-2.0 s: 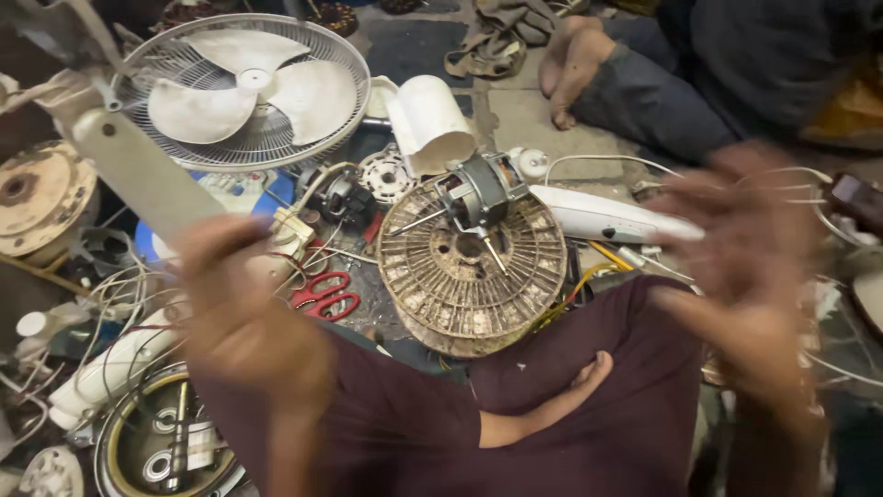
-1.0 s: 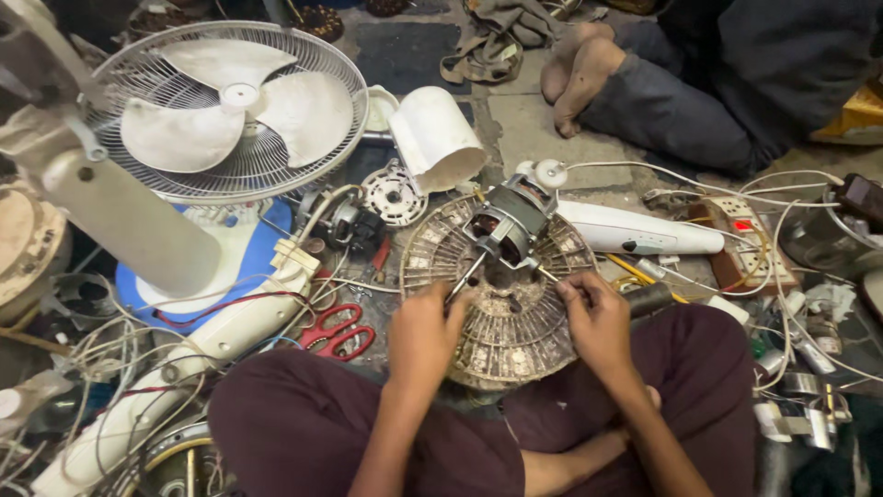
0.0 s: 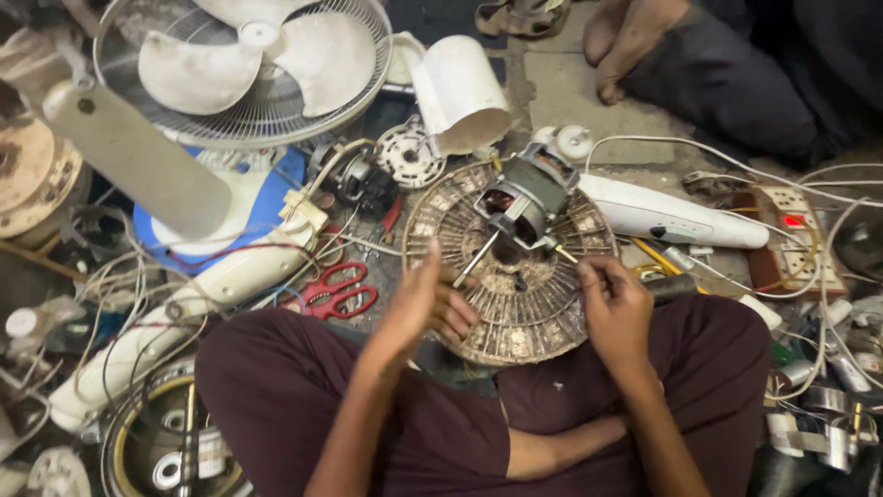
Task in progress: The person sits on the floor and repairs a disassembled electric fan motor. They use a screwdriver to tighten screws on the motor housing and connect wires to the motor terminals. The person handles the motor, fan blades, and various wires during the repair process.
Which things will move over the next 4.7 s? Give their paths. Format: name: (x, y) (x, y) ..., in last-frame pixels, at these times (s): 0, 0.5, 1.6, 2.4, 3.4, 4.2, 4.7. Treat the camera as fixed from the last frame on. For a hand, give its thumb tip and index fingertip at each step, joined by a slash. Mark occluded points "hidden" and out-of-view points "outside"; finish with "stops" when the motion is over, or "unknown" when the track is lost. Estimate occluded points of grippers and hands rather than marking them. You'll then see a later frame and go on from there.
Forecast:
white cylindrical motor cover: (461, 94) (461, 94) (461, 94) (461, 94) (461, 94) (461, 94) (499, 83)
round white perforated plastic plate: (411, 155) (411, 155) (411, 155) (411, 155) (411, 155) (394, 154) (389, 152)
left hand: (426, 247)/(471, 284) (172, 285)/(207, 267) (139, 290)/(166, 271) (465, 298)/(453, 284) (463, 298)/(480, 312) (424, 129)/(429, 146) (446, 103)/(463, 109)
right hand: (585, 265)/(586, 262) (399, 389)/(390, 370) (334, 302)/(320, 287) (502, 261)/(586, 163) (528, 240)/(573, 181) (509, 241)/(553, 174) (512, 257)/(555, 189)

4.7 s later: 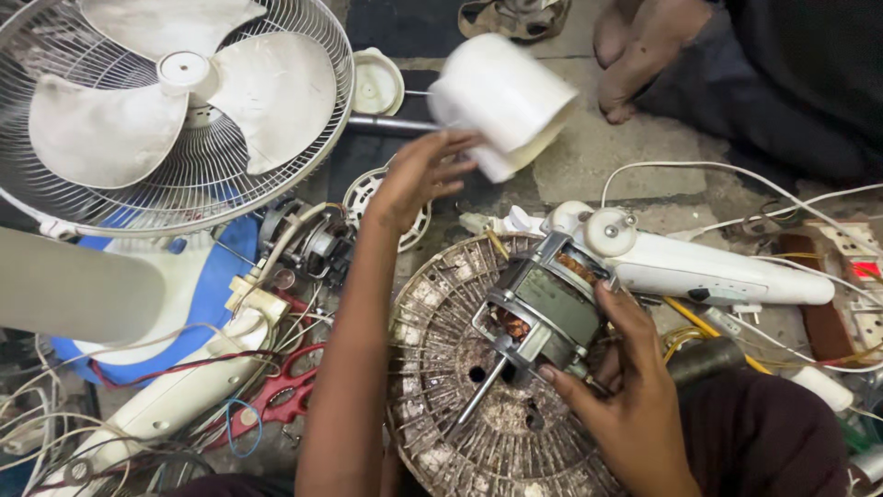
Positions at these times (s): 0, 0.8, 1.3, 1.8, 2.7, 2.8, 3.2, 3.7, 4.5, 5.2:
grey metal fan motor with shaft: (548, 304) (559, 301) (559, 301) (561, 278) (614, 242) (640, 233) (790, 241) outside outside (698, 454)
white cylindrical motor cover: (502, 102) (561, 42) stops
round white perforated plastic plate: (373, 204) (443, 157) (315, 445) (408, 465) (367, 441) stops
long white tapered fan neck: (711, 272) (711, 272) (711, 272) (711, 272) (711, 272) (711, 272) (711, 272) (709, 266) (744, 320) (463, 236)
left hand: (438, 138)/(460, 140) (399, 205)/(424, 192) outside (422, 463)/(388, 423) (473, 241)/(467, 204) (490, 223)/(481, 208) (553, 142)/(539, 166) (752, 327)/(714, 216) unknown
right hand: (550, 376)/(605, 288) (602, 364)/(636, 296) (590, 399)/(668, 302) (527, 339)/(624, 203) (633, 328)/(651, 193) (656, 316)/(678, 184) (825, 346)/(826, 192) outside outside outside/(729, 470)

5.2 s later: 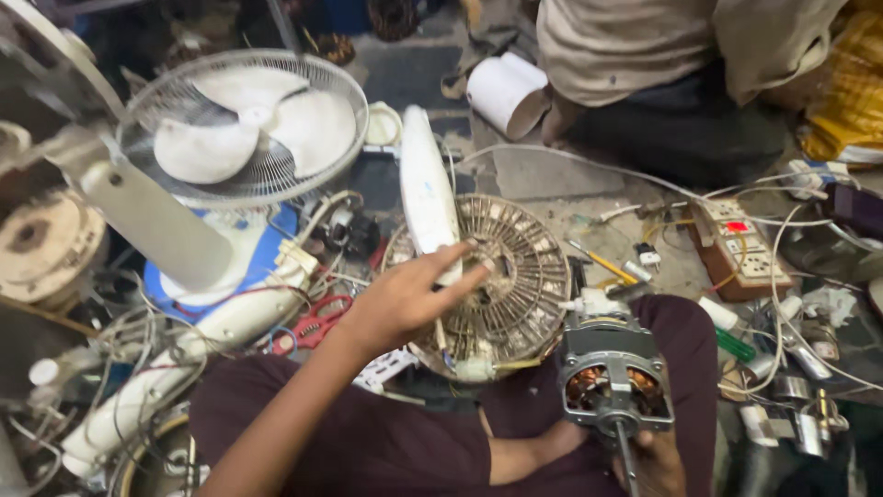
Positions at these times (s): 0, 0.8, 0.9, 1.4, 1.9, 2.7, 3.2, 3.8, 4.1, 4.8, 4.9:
grey metal fan motor with shaft: (613, 369) (588, 415) (579, 413) (540, 431) (530, 440) (539, 458) (635, 451) (656, 431) (666, 450) (620, 425) (629, 415)
long white tapered fan neck: (429, 193) (405, 187) (401, 179) (405, 188) (398, 191) (404, 193) (415, 193) (425, 175) (410, 192) (411, 186) (410, 178)
left hand: (451, 291)/(490, 262) (443, 301)/(401, 260) (454, 301)/(414, 253) (483, 306)/(478, 292) (475, 299)/(445, 267) (479, 294)/(460, 283) (461, 264)/(453, 247) (546, 252)/(560, 212) (559, 314)/(598, 263) (588, 305)/(571, 284) (589, 303)/(568, 286)
right hand: (639, 434)/(641, 386) (609, 476)/(623, 382) (603, 483)/(615, 387) outside/(553, 398) (511, 413)/(543, 376) (509, 458)/(528, 387) (690, 430)/(612, 392) (696, 397)/(620, 359) (733, 441)/(682, 415) (656, 442)/(692, 419) (656, 449)/(697, 430)

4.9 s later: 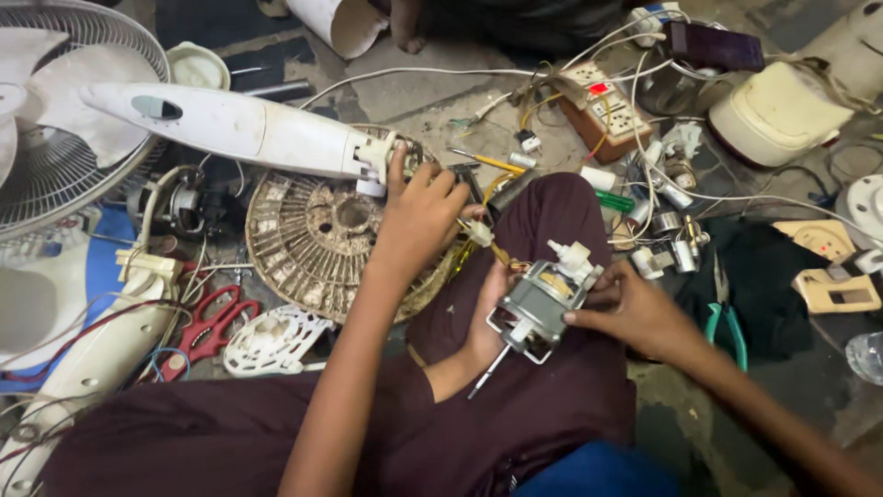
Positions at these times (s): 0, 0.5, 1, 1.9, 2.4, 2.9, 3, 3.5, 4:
grey metal fan motor with shaft: (541, 304) (535, 316) (565, 321) (600, 186) (582, 187) (547, 173) (542, 178) (525, 186) (502, 161)
long white tapered fan neck: (248, 130) (235, 127) (249, 115) (270, 109) (273, 105) (279, 124) (268, 127) (263, 119) (254, 118)
left hand: (480, 213)/(456, 202) (452, 211)/(467, 188) (428, 221)/(377, 133) (458, 105)/(438, 74) (489, 217)/(485, 172) (478, 210)/(464, 193) (468, 193)/(452, 194) (426, 179)/(420, 161) (428, 184)/(425, 169)
right hand: (569, 324)/(597, 295) (561, 336)/(496, 304) (584, 351)/(528, 302) (618, 182)/(634, 138) (584, 181)/(614, 135) (547, 175)/(575, 130) (541, 179)/(570, 133) (515, 199)/(548, 136) (491, 176)/(531, 112)

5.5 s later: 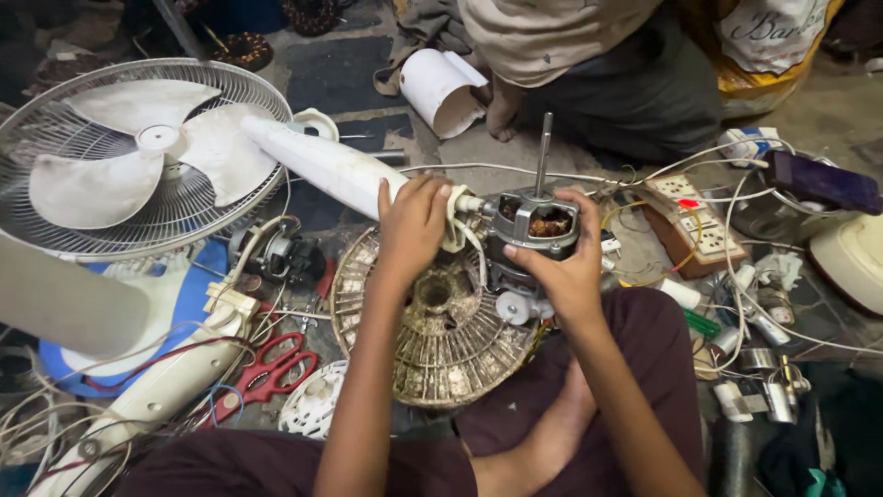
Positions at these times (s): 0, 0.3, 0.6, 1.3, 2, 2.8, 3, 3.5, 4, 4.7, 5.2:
grey metal fan motor with shaft: (533, 244) (524, 245) (469, 308) (448, 380) (448, 381) (449, 371) (451, 369) (444, 374) (437, 379) (418, 380) (419, 381)
long white tapered fan neck: (335, 166) (337, 172) (325, 193) (272, 230) (295, 228) (296, 227) (297, 230) (292, 230) (277, 230) (249, 235) (243, 241)
yellow-handled screwdriver: hidden hidden hidden hidden hidden hidden hidden hidden (582, 373) (349, 271) (325, 298)
left hand: (443, 183)/(442, 174) (471, 238)/(425, 198) (364, 254)/(377, 235) (357, 338)/(346, 307) (430, 432)/(365, 307) (430, 414)/(356, 300) (435, 414)/(356, 296) (427, 418)/(353, 296) (424, 423)/(342, 295) (416, 414)/(333, 300) (417, 412)/(324, 304)
right hand: (506, 251)/(554, 195) (509, 268)/(550, 195) (471, 363)/(497, 283) (459, 430)/(439, 412) (575, 265)/(576, 260) (538, 357)/(509, 351) (553, 355)/(534, 347) (520, 356)/(504, 347) (579, 388)/(558, 350) (356, 285)/(336, 236) (345, 296)/(319, 269)

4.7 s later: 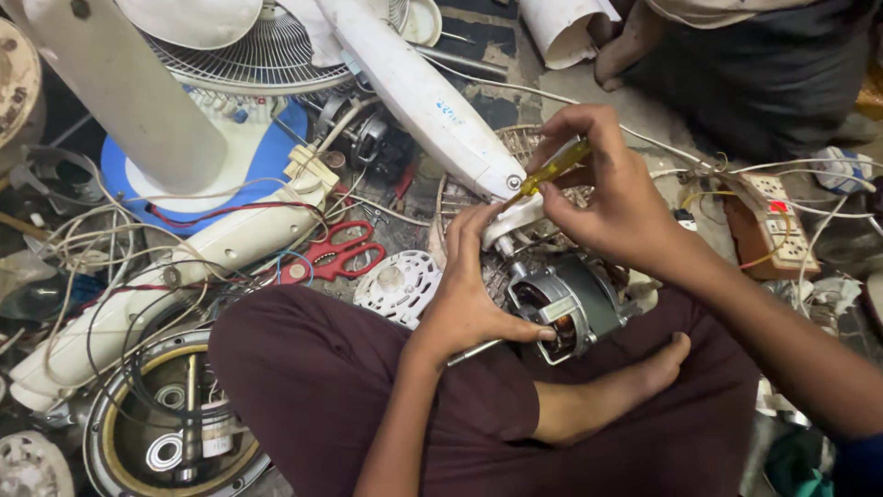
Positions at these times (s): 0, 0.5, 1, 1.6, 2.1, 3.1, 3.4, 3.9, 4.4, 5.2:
grey metal fan motor with shaft: (568, 304) (569, 305) (559, 308) (562, 322) (564, 321) (576, 328) stops
long white tapered fan neck: (425, 99) (420, 104) (405, 108) (394, 107) (380, 102) (389, 113) stops
yellow-handled screwdriver: (546, 171) (519, 192) (500, 185) (489, 209) (462, 233) (509, 209) (495, 222) (507, 208) (499, 211) (504, 215)
left hand: (548, 336)/(491, 200) (551, 334)/(480, 201) (553, 335)/(478, 204) (550, 343)/(470, 204) (552, 344)/(455, 205) (561, 346)/(472, 198) (565, 349)/(474, 202) (562, 348)/(476, 201) (561, 343)/(476, 202) (564, 350)/(482, 197)
right hand: (541, 189)/(554, 128) (536, 197)/(536, 158) (521, 195)/(497, 169) (530, 207)/(525, 194) (506, 227)/(502, 213) (531, 224)/(539, 180) (526, 196)/(532, 187) (536, 207)/(550, 185) (529, 210)/(523, 178) (533, 207)/(544, 195)

